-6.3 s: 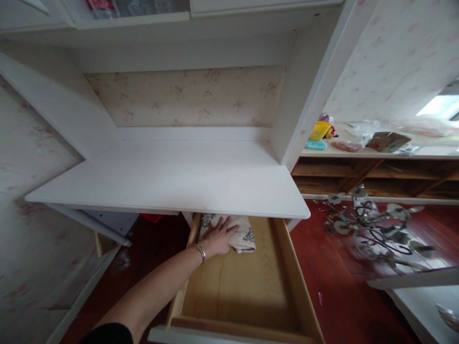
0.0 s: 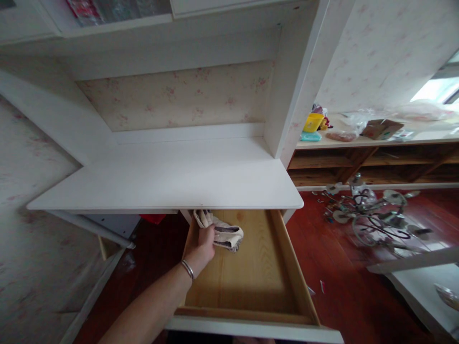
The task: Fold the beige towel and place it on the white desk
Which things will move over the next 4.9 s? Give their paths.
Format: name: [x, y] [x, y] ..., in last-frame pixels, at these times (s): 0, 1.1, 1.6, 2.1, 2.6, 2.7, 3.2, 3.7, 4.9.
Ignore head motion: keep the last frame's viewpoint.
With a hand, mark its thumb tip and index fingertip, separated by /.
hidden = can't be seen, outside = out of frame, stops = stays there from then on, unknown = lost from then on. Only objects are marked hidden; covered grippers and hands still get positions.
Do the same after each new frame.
beige patterned towel: [221, 232] [267, 239] [268, 268] [271, 301] [230, 296] [221, 296] [209, 277] [204, 233] [147, 300]
white-fronted wooden drawer: [244, 277] [244, 277] [244, 277] [244, 277] [244, 277] [244, 277] [244, 277] [244, 277] [239, 233]
left hand: [228, 231]/[227, 222] [271, 229]/[271, 219] [275, 268]/[276, 264] [256, 309]/[260, 308] [222, 297]/[226, 290] [220, 290]/[218, 285] [217, 269]/[209, 274] [203, 224]/[203, 230] [133, 312]/[132, 290]

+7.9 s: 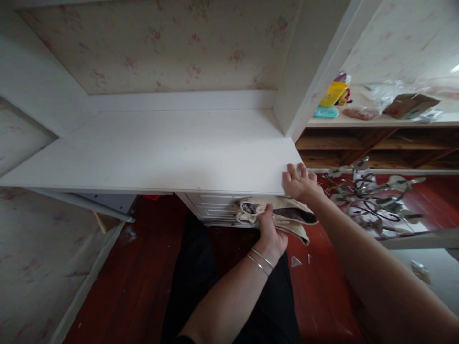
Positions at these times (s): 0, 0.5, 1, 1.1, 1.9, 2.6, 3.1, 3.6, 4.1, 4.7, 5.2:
beige patterned towel: [276, 216] [237, 219] [201, 213] [198, 212] [267, 212] [224, 211] [199, 211] [192, 219] [192, 156] [198, 158] [198, 157]
left hand: [270, 203]/[278, 200] [237, 209]/[240, 207] [199, 203]/[198, 197] [197, 201]/[197, 195] [261, 202]/[267, 199] unknown
right hand: [284, 180]/[282, 176] [284, 178]/[281, 172] [285, 175]/[284, 167] [284, 176]/[283, 168] [284, 174]/[284, 166] [284, 171]/[287, 165] [284, 175]/[284, 166] [284, 176]/[283, 168] [285, 173]/[287, 166] [285, 179]/[281, 177] [285, 173]/[286, 167]

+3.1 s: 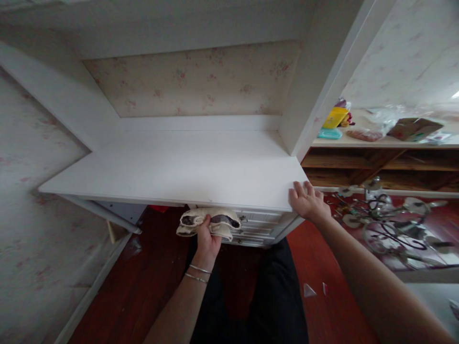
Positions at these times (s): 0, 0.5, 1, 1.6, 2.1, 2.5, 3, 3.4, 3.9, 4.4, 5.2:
beige patterned towel: [209, 223] [205, 228] [208, 171] stops
left hand: [210, 214]/[209, 209] [199, 219]/[202, 214] [211, 186]/[213, 169] [223, 178]/[224, 170] [170, 176]/[170, 174] [172, 179]/[171, 176] stops
right hand: [291, 191]/[292, 182] [292, 192]/[290, 185] [292, 190]/[294, 183] [292, 196]/[289, 193] [293, 190]/[293, 184] [296, 191]/[294, 184] [305, 197]/[298, 189] stops

